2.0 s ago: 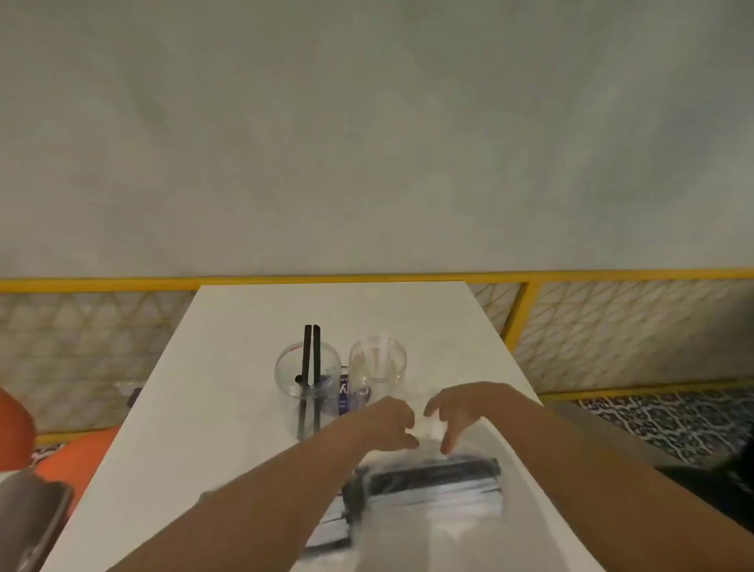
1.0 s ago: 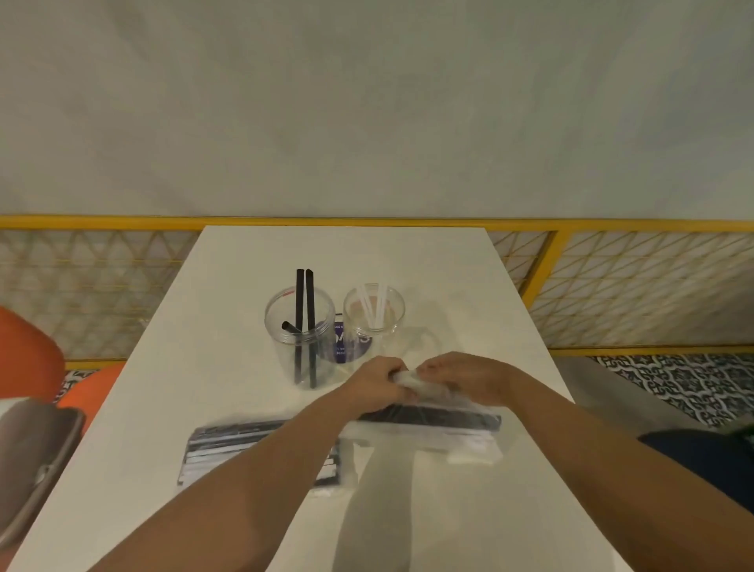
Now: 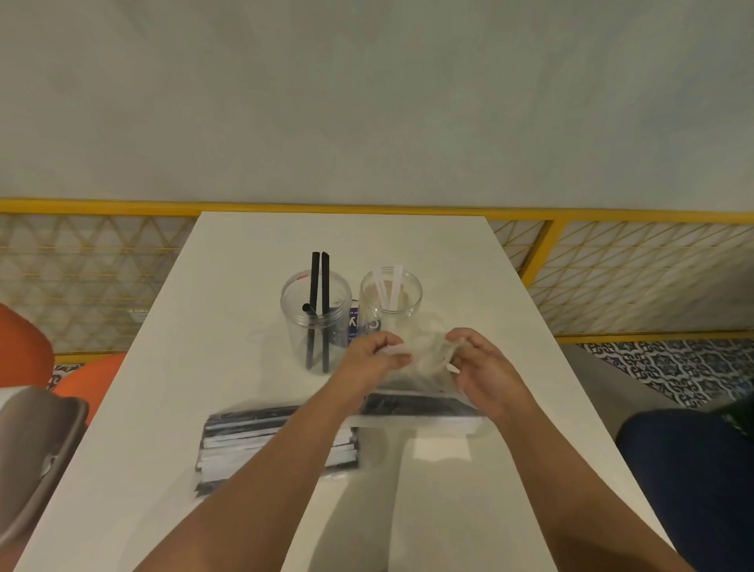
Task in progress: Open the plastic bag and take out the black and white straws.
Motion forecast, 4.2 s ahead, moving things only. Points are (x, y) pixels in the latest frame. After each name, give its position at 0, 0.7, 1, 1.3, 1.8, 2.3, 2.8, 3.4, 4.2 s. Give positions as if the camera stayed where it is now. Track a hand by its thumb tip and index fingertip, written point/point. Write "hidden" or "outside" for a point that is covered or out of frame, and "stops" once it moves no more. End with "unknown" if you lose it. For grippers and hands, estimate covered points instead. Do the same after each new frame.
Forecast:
translucent plastic bag: (418, 389) (418, 386) (423, 375) (424, 369) (421, 384) (425, 388) (427, 394) (435, 409) (447, 402)
left hand: (411, 356)/(409, 353) (443, 361)/(433, 356) (430, 333)/(424, 327) (427, 297)/(419, 301) (397, 342)/(377, 357) (363, 366)/(379, 344) (368, 372)/(380, 371) (390, 380)/(393, 378) (394, 401)/(389, 375)
right hand: (448, 344)/(447, 341) (446, 351)/(445, 318) (450, 342)/(450, 317) (470, 315)/(460, 303) (501, 297)/(483, 299) (462, 350)/(461, 353) (476, 366)/(466, 362) (478, 346)/(479, 316) (405, 420)/(399, 385)

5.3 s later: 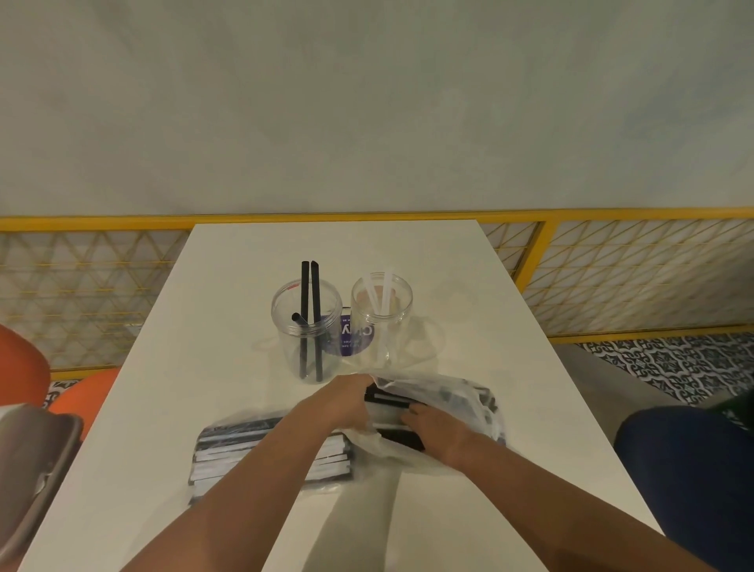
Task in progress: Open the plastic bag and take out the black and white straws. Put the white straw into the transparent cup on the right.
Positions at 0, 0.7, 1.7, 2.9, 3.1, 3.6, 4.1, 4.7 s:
translucent plastic bag: (442, 413) (443, 419) (438, 447) (391, 431) stops
bunch of black and white straws: hidden (401, 404) (443, 369) (387, 318) (380, 315) (356, 313) (297, 309) (280, 307)
small bunch of black straws: hidden hidden hidden hidden hidden (386, 305) (365, 279) (316, 294)
left hand: (370, 426)/(375, 382) (357, 416)/(379, 374) (373, 425)/(384, 381) (406, 346)/(395, 343) (398, 337)/(388, 338) (373, 324)/(376, 317) (318, 323)/(319, 335) (303, 322)/(307, 349)
right hand: (406, 432)/(403, 415) (427, 438)/(413, 427) (419, 392)/(428, 375) (383, 280)/(392, 273) (384, 275)/(388, 273) (386, 273)/(373, 275) (366, 238)/(357, 235) (327, 256)/(346, 234)

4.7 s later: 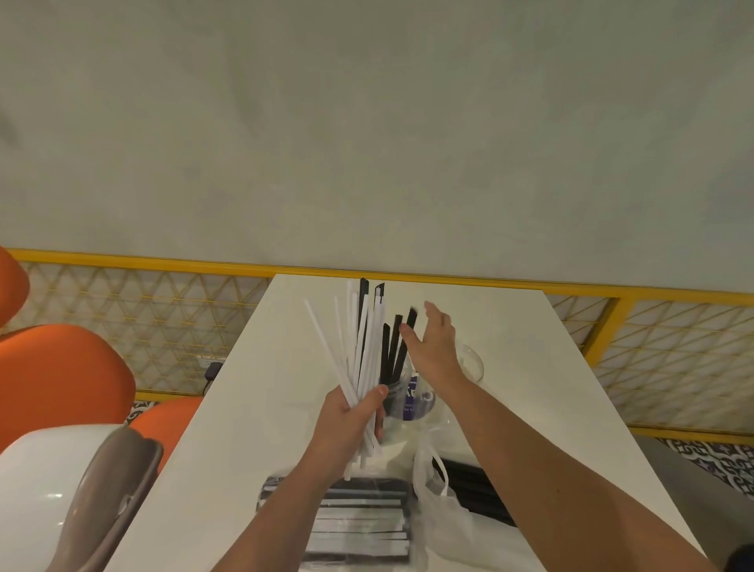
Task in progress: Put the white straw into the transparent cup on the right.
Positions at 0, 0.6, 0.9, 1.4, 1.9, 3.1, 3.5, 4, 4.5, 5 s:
bunch of black and white straws: (362, 368) (379, 369) (390, 366) (386, 361) (383, 362) (396, 357) (393, 359) (396, 345) (391, 333) (404, 342)
small bunch of white straws: hidden hidden (414, 362) (428, 364) (488, 291) hidden hidden hidden hidden hidden
small bunch of white straws: hidden hidden hidden hidden hidden hidden (421, 354) (431, 353) (469, 311) hidden
left hand: (381, 386)/(382, 413) (408, 385)/(409, 382) (413, 380)/(421, 388) (406, 372)/(414, 382) (398, 375)/(403, 409) (425, 394)/(403, 382) (419, 367)/(423, 368) (418, 359)/(430, 359) (411, 349)/(413, 360) (424, 363)/(426, 375)
right hand: (405, 322)/(422, 302) (385, 341)/(389, 353) (407, 345)/(409, 356) (431, 333)/(424, 340) (492, 272)/(480, 274) (399, 340)/(403, 355) (415, 331)/(409, 342) (429, 328)/(419, 333) (470, 283)/(461, 286) (456, 303)/(470, 281)

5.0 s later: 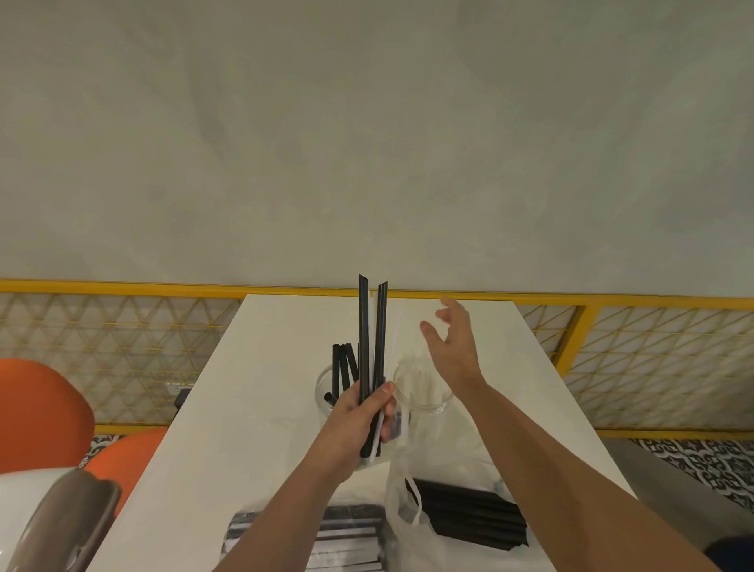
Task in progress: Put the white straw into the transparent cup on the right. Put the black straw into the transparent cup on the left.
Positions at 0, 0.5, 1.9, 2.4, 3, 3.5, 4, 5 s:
translucent plastic bag: (457, 517) (457, 517) (457, 517) (457, 517) (457, 517) (457, 517) (457, 517) (485, 545)
bunch of black and white straws: (371, 363) (364, 363) (309, 370) (315, 361) (392, 347) (454, 319) hidden hidden
small bunch of black straws: hidden hidden (377, 287) (368, 369) hidden hidden hidden hidden
left hand: (392, 384)/(394, 396) (382, 389)/(376, 407) (321, 388)/(326, 404) (328, 378)/(333, 396) (405, 355)/(415, 387) (422, 398)/(417, 370) (416, 421)/(423, 411) (405, 516)/(415, 475)
right hand: (424, 321)/(437, 298) (370, 292)/(369, 305) (397, 232)/(389, 236) (356, 323)/(357, 327) (380, 303)/(367, 309) (449, 293)/(439, 301) (449, 331)/(451, 315) (453, 546)/(435, 500)

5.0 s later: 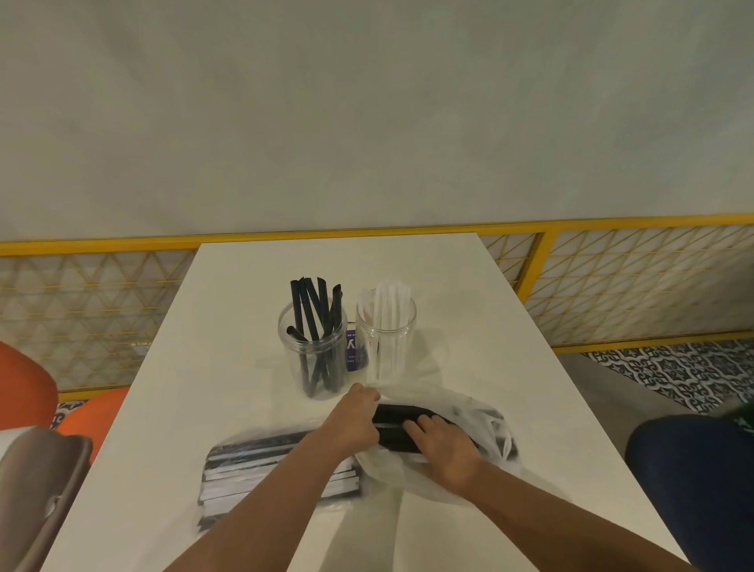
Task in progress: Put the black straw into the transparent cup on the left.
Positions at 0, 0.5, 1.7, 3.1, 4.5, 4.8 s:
translucent plastic bag: (442, 439) (435, 439) (332, 427) stops
bunch of black and white straws: (406, 421) (422, 399) (445, 371) (367, 337) (315, 326) (319, 324)
left hand: (375, 430)/(383, 394) (370, 423)/(381, 381) (406, 388)/(405, 363) (392, 355)/(385, 349) (345, 323)/(344, 336) (350, 332)/(344, 345)
right hand: (421, 449)/(404, 415) (428, 428)/(418, 398) (425, 370)/(416, 371) (363, 293)/(378, 284) (407, 231)/(398, 239) (370, 239)/(377, 222)

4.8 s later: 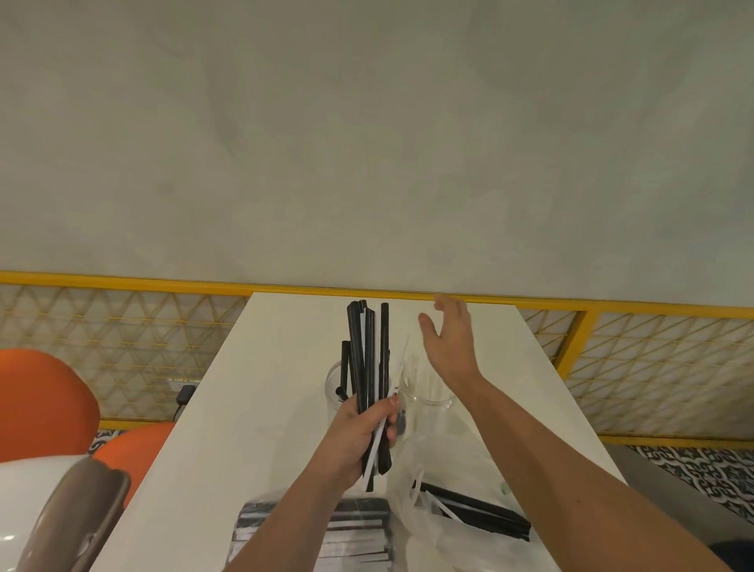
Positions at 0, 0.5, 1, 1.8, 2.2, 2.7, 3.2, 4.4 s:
bunch of black and white straws: (371, 389) (369, 387) (352, 383) (348, 382) (347, 375) (343, 378) (321, 367) (374, 363)
small bunch of black straws: hidden (414, 305) (374, 324) (357, 342) (369, 324) (381, 323) (382, 332) hidden
left hand: (400, 401)/(394, 414) (395, 409)/(389, 416) (378, 391)/(376, 394) (372, 391)/(372, 393) (373, 387)/(368, 391) (363, 392)/(361, 391) (346, 373)/(345, 396) (394, 369)/(390, 387)
right hand: (424, 311)/(430, 295) (430, 249)/(419, 254) (341, 330)/(360, 333) (335, 346)/(345, 343) (357, 286)/(351, 290) (380, 275)/(372, 280) (380, 297)/(374, 298) (377, 307)/(376, 314)

